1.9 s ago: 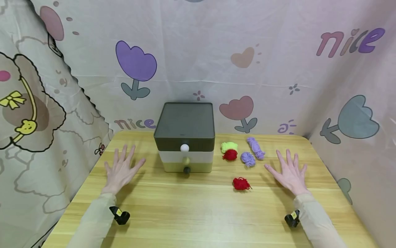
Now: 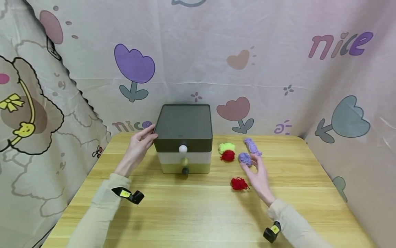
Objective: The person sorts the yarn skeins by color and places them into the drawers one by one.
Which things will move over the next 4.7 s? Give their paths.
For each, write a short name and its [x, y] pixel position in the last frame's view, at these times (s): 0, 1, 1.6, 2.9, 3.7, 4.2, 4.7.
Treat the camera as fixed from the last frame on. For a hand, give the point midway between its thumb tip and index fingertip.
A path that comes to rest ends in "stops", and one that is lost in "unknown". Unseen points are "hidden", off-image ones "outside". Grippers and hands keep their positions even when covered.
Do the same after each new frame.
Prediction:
dark gray drawer with white knob: [183, 145] [183, 145] [183, 145] [183, 145] [183, 146] [182, 149] [181, 156]
right hand: [242, 160] [205, 165] [186, 159] [177, 151] [177, 151] [175, 158] [174, 170]

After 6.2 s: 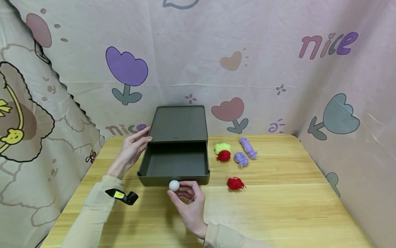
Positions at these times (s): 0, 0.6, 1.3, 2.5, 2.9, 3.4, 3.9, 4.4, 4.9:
round purple yarn skein: [241, 159] [241, 159] [241, 159] [241, 159] [241, 159] [240, 159] [240, 159] [240, 158] [239, 151]
right hand: [169, 190] [182, 198] [231, 181] [243, 163] [241, 161] [238, 160] [239, 160] [239, 159] [238, 153]

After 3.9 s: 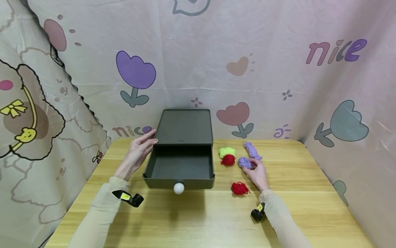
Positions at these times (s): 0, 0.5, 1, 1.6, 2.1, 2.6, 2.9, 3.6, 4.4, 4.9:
round purple yarn skein: [245, 163] [245, 162] [244, 155] [239, 145] [229, 138] [211, 137] [198, 139] [176, 147] [173, 165] [173, 165]
right hand: [244, 165] [244, 164] [243, 157] [238, 147] [227, 139] [208, 138] [194, 141] [174, 148] [171, 147] [181, 144]

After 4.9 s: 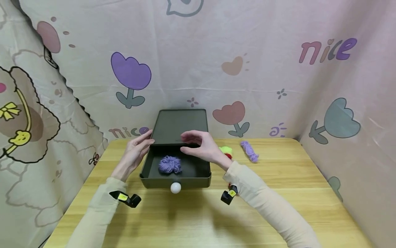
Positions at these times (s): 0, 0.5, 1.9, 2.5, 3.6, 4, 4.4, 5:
right hand: [177, 144] [190, 142] [249, 150] [254, 151] [249, 153] stops

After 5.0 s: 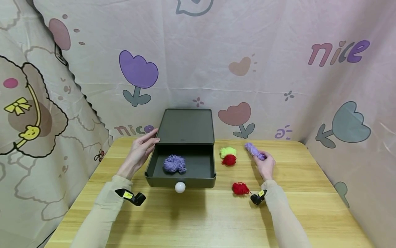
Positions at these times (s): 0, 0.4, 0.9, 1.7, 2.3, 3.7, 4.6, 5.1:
long purple yarn skein: [255, 152] [255, 151] [252, 148] [246, 145] [230, 152] [203, 161] [200, 167] [200, 167]
right hand: [254, 154] [254, 154] [251, 151] [246, 150] [230, 157] [199, 163] [206, 166] [211, 172]

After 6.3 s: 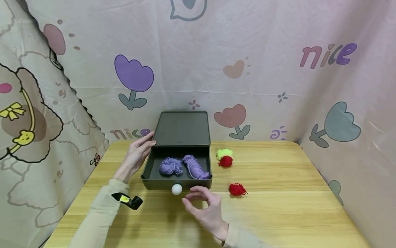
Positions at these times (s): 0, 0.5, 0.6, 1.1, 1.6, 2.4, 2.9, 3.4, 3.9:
dark gray drawer with white knob: [178, 172] [177, 172] [178, 172] [178, 172] [178, 169] [179, 164] [180, 159] [180, 156] [181, 154]
right hand: [182, 198] [173, 196] [173, 195] [173, 195] [174, 191] [175, 180] [176, 172] [177, 168] [177, 164]

